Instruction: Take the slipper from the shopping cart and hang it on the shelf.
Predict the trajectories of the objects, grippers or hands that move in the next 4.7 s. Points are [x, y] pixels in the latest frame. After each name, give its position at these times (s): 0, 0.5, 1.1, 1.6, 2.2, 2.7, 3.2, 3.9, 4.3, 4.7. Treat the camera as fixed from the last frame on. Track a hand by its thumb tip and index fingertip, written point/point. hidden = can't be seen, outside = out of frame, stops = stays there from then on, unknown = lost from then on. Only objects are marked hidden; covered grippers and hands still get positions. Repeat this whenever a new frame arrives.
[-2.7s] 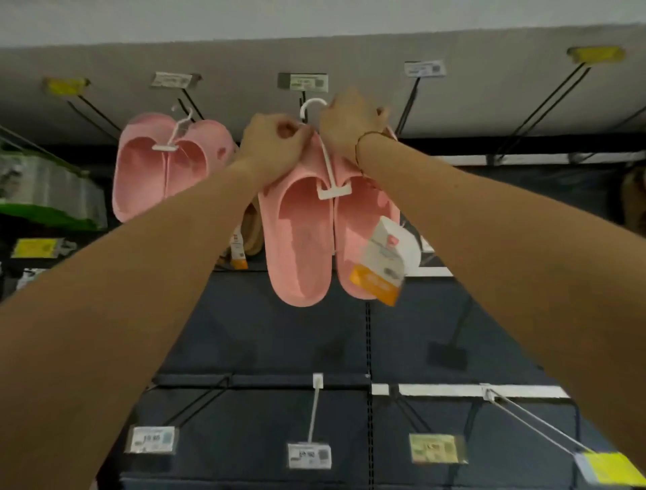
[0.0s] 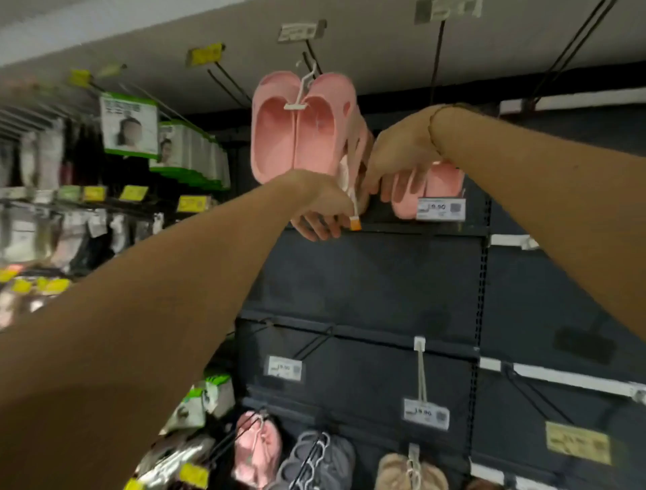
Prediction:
pair of gray slippers: hidden outside outside outside outside outside outside [329, 373] [449, 207] [434, 137]
left hand: [349, 219]/[344, 231] outside outside outside outside outside outside [338, 144]/[340, 183] [439, 70]/[420, 33] [427, 60]/[393, 37]

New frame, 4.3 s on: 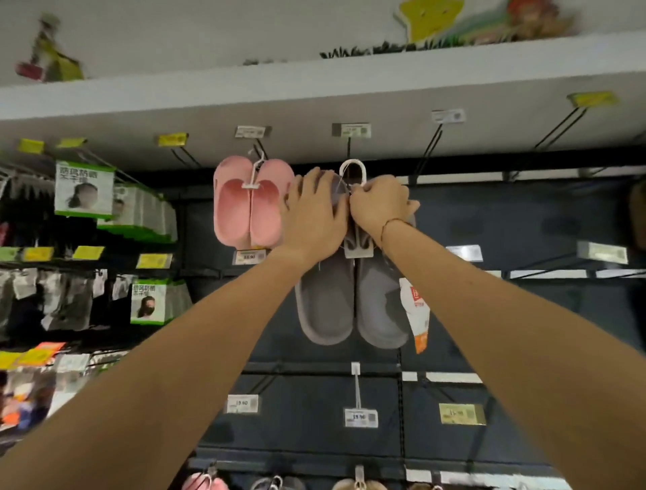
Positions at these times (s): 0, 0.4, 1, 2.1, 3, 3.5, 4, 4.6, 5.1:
pair of gray slippers: [353, 265] [346, 217] [350, 206] [349, 224] [331, 221] stops
left hand: [342, 196]/[331, 173] [338, 174]/[317, 156] [349, 178]/[337, 161] [345, 214]/[338, 199] [253, 280]/[246, 289] unknown
right hand: [360, 181]/[357, 199] [346, 150]/[353, 160] [350, 150]/[355, 161] [358, 203]/[356, 204] [284, 264]/[290, 264] outside outside outside outside

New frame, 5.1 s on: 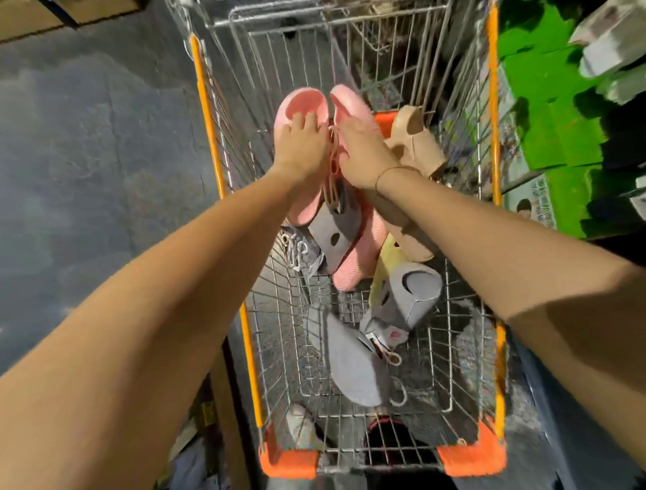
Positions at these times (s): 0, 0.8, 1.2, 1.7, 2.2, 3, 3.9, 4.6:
pair of pink slippers with side holes: [325, 150] [329, 143] [326, 127] [307, 113] hidden hidden hidden hidden
left hand: [323, 152]/[318, 119] [314, 112]/[313, 117] [320, 112]/[302, 123] outside/[272, 30] unknown
right hand: [343, 151]/[333, 129] [365, 109]/[357, 104] [357, 87]/[344, 99] [376, 108]/[358, 84] unknown

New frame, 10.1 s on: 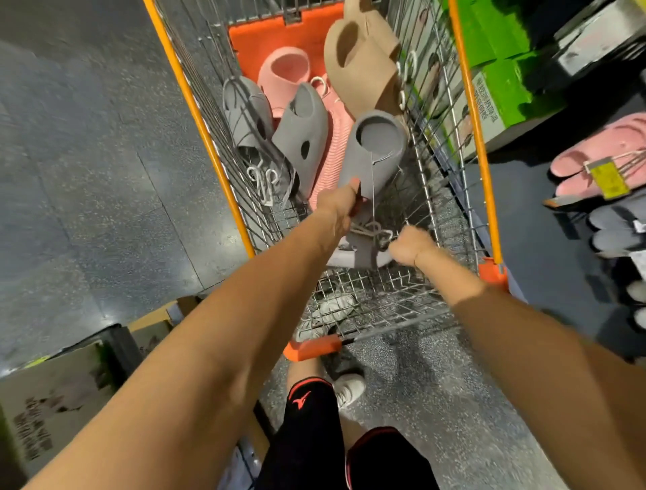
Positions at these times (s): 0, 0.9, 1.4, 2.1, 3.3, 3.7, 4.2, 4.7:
pair of gray slippers: [365, 192] [353, 163] outside hidden hidden hidden hidden hidden
left hand: [358, 186]/[355, 191] [346, 118]/[340, 124] outside unknown
right hand: [396, 242]/[402, 237] [372, 209]/[381, 183] [537, 102]/[508, 95] unknown

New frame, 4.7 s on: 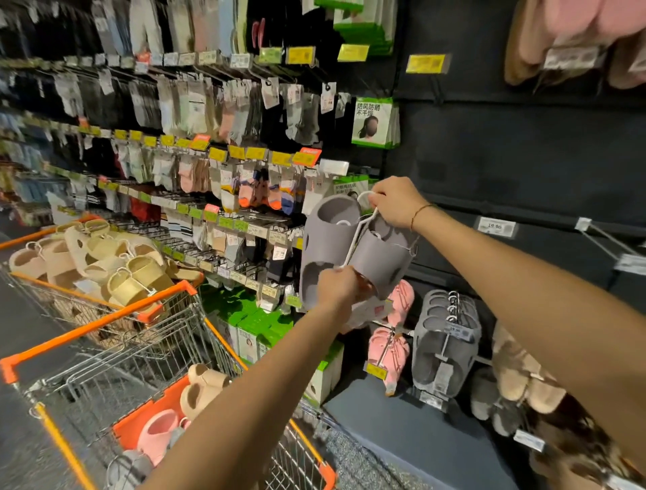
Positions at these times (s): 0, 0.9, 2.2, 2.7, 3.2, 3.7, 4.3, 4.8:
pair of gray slippers: [353, 258] [504, 249] outside outside outside outside outside outside
left hand: [350, 273]/[361, 282] [536, 145]/[535, 156] outside outside outside outside outside outside
right hand: [374, 194]/[381, 211] [537, 177]/[554, 206] outside outside outside outside outside outside

